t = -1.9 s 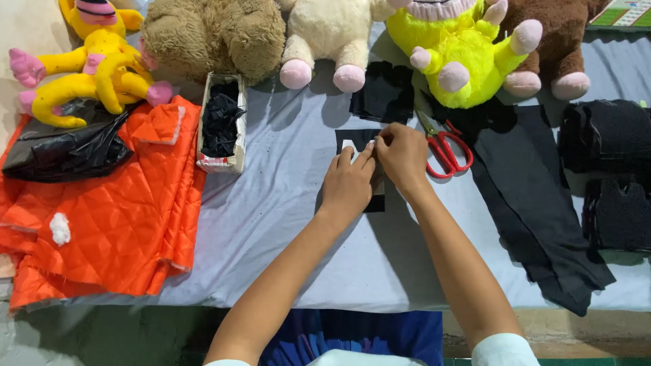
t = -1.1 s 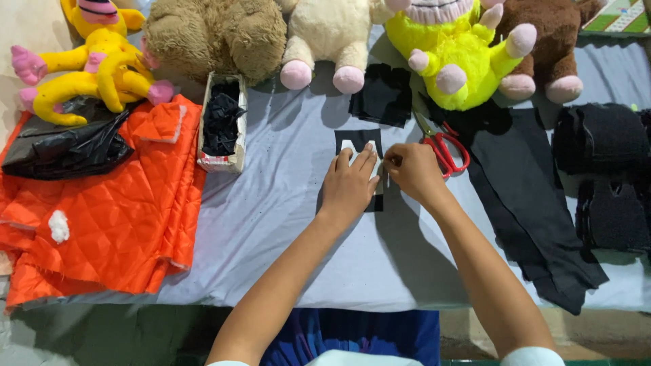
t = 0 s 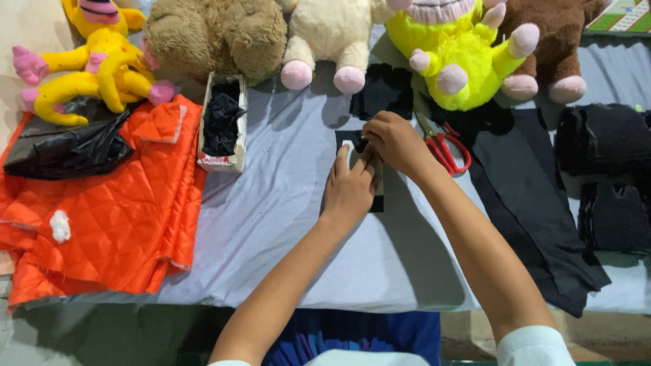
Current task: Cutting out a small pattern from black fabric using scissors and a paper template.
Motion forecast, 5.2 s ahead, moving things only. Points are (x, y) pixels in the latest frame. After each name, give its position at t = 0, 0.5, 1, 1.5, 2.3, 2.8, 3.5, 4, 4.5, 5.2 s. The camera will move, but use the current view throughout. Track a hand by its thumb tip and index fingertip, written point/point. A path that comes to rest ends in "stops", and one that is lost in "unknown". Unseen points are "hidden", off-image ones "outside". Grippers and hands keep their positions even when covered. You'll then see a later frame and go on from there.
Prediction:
small yellow-green tailor's chalk: (367, 142) (370, 140) hidden hidden hidden hidden hidden hidden hidden (352, 137)
left hand: (369, 181)/(372, 170) (365, 180)/(367, 177) (368, 182)/(363, 171) (367, 178)/(365, 163) (366, 182)/(362, 174) (376, 181)/(377, 162) (371, 185)/(376, 165) (369, 187)/(359, 167) (372, 181)/(365, 162) (364, 188)/(357, 192)
right hand: (369, 136)/(366, 134) (374, 135)/(370, 136) (374, 145)/(366, 148) (361, 151)/(352, 154) (369, 146)/(362, 147) (361, 151)/(358, 152) (367, 148)/(361, 146) (358, 140)/(354, 135) (363, 146)/(357, 140) (362, 136)/(352, 130)

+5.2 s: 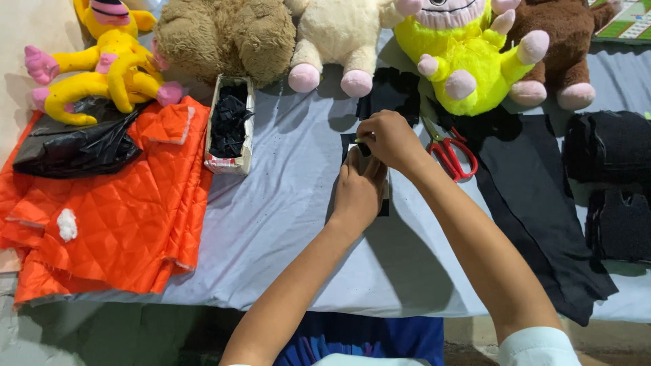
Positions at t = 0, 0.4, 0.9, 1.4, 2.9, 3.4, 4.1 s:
small black fabric piece: (365, 175) (365, 175) (365, 175) (365, 175) (365, 175) (349, 153) (350, 142)
white paper template: (364, 171) (364, 171) (364, 171) (364, 171) (329, 156) (315, 151) (283, 151)
left hand: (369, 192)/(362, 196) (366, 196)/(361, 202) (389, 185)/(386, 157) (381, 191)/(376, 175) (318, 136)/(323, 140) (320, 142)/(312, 123) (380, 156)/(383, 145)
right hand: (367, 139)/(358, 134) (357, 145)/(351, 140) (348, 145)/(344, 145) (346, 158)/(344, 163) (395, 139)/(387, 137) (383, 178)/(370, 171) (381, 159)/(378, 149)

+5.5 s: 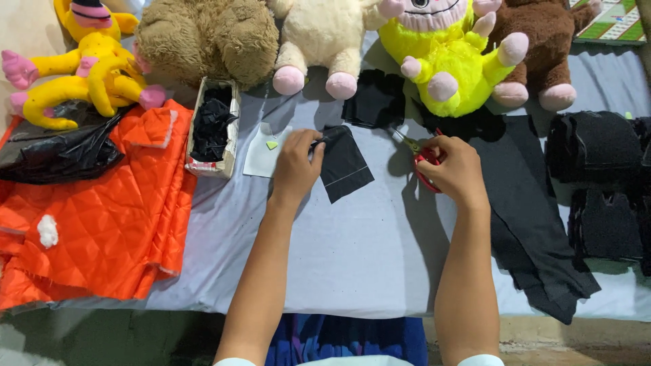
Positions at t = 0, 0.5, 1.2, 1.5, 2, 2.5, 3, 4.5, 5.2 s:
small black fabric piece: (342, 163) (335, 163) (345, 168) (342, 165) (338, 162) (335, 152) (332, 150) stops
red-handled scissors: (419, 153) (392, 151) (387, 149) (390, 146) (381, 162) (376, 174) (376, 176) stops
left hand: (321, 143)/(322, 138) (316, 139)/(325, 118) (332, 139)/(343, 130) (339, 141)/(330, 132) (340, 140)/(335, 124) (346, 149)/(327, 105) (340, 152)/(324, 102) stops
right hand: (418, 162)/(424, 145) (398, 160)/(383, 140) (378, 165)/(374, 134) (384, 160)/(380, 131) (375, 166)/(371, 138) (370, 179)/(353, 152) (372, 181)/(350, 156) (359, 184)/(346, 155) (358, 183)/(348, 151)

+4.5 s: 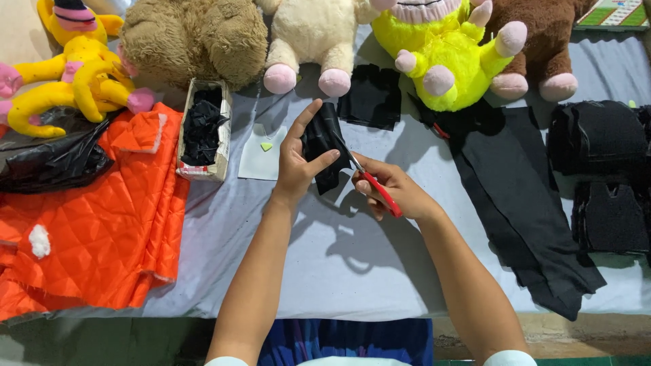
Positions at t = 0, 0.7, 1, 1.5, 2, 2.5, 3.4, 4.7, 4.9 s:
small black fabric piece: (325, 147) (326, 146) (325, 145) (320, 144) (328, 146) (341, 149) (341, 149) (333, 148) (341, 158)
red-handled scissors: (367, 177) (366, 175) (366, 175) (365, 179) (367, 178) (373, 173) (372, 172) (382, 164) (373, 175)
left hand: (339, 152)/(315, 102) (338, 151)/(313, 101) (337, 150)/(309, 99) (335, 151)/(309, 99) (341, 153)/(318, 102) (360, 165)/(338, 114) (361, 165)/(339, 114) (345, 159)/(325, 107) (339, 149)/(317, 103)
right hand: (354, 184)/(341, 154) (354, 183)/(343, 150) (353, 181)/(342, 149) (358, 184)/(335, 160) (360, 181)/(337, 156) (362, 173)/(342, 151) (359, 172)/(344, 152) (363, 165)/(355, 148) (350, 184)/(353, 176)

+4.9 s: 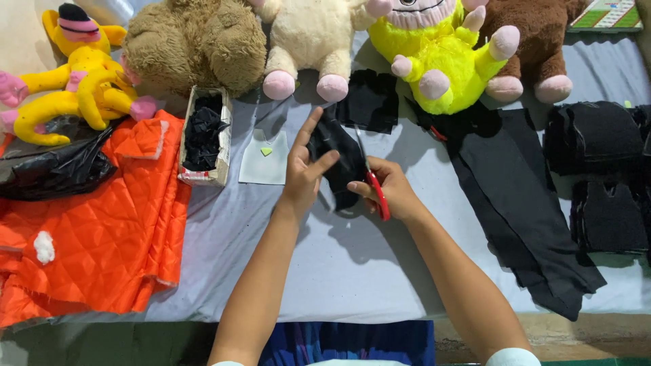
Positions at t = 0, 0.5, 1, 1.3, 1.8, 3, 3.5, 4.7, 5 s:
small black fabric piece: (340, 161) (351, 189) (350, 176) (349, 183) (327, 164) (328, 155) (328, 157) (323, 159) (322, 157)
red-handled scissors: (371, 177) (372, 184) (391, 161) (390, 159) (382, 166) (369, 184) stops
left hand: (337, 152)/(316, 107) (368, 171)/(368, 166) (351, 177)/(351, 156) (359, 173)/(364, 169) (329, 144)/(329, 123) (339, 159)/(326, 116) stops
right hand: (349, 186)/(352, 178) (356, 202)/(353, 193) (368, 173)/(369, 150) (367, 170)/(367, 150) (369, 166)/(354, 166) (358, 186)/(344, 187) (355, 188)/(344, 196) (351, 190)/(346, 201) (351, 191)/(345, 200)

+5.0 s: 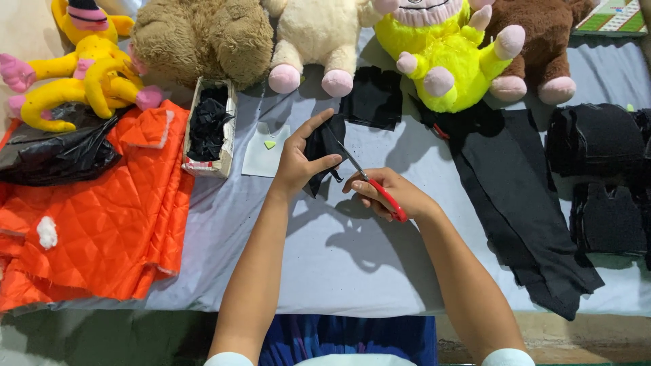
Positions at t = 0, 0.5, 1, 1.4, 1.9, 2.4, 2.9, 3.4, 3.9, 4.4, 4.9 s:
small black fabric piece: (324, 150) (319, 147) (335, 153) (337, 154) (338, 154) (337, 155) (332, 155) (347, 158) (345, 166) (334, 164) (341, 167)
red-handled scissors: (368, 180) (370, 180) (370, 179) (370, 177) (370, 178) (369, 179) (386, 174) (387, 144) (391, 144) (381, 177) (372, 176)
left hand: (338, 156)/(326, 108) (337, 158)/(324, 107) (351, 170)/(344, 119) (356, 169)/(348, 121) (356, 171)/(349, 122) (357, 170)/(348, 120) (348, 163)/(338, 108) (362, 161)/(355, 118) (339, 147)/(356, 141) (341, 148)/(339, 124) (350, 160)/(341, 116)
right hand: (352, 184)/(347, 194) (353, 182)/(350, 197) (360, 179)/(348, 201) (355, 176)/(352, 197) (350, 176)/(358, 198) (351, 178)/(359, 197) (362, 164)/(363, 180) (362, 147)/(364, 144) (369, 150)/(370, 149) (368, 182)/(378, 200) (358, 180)/(365, 195)

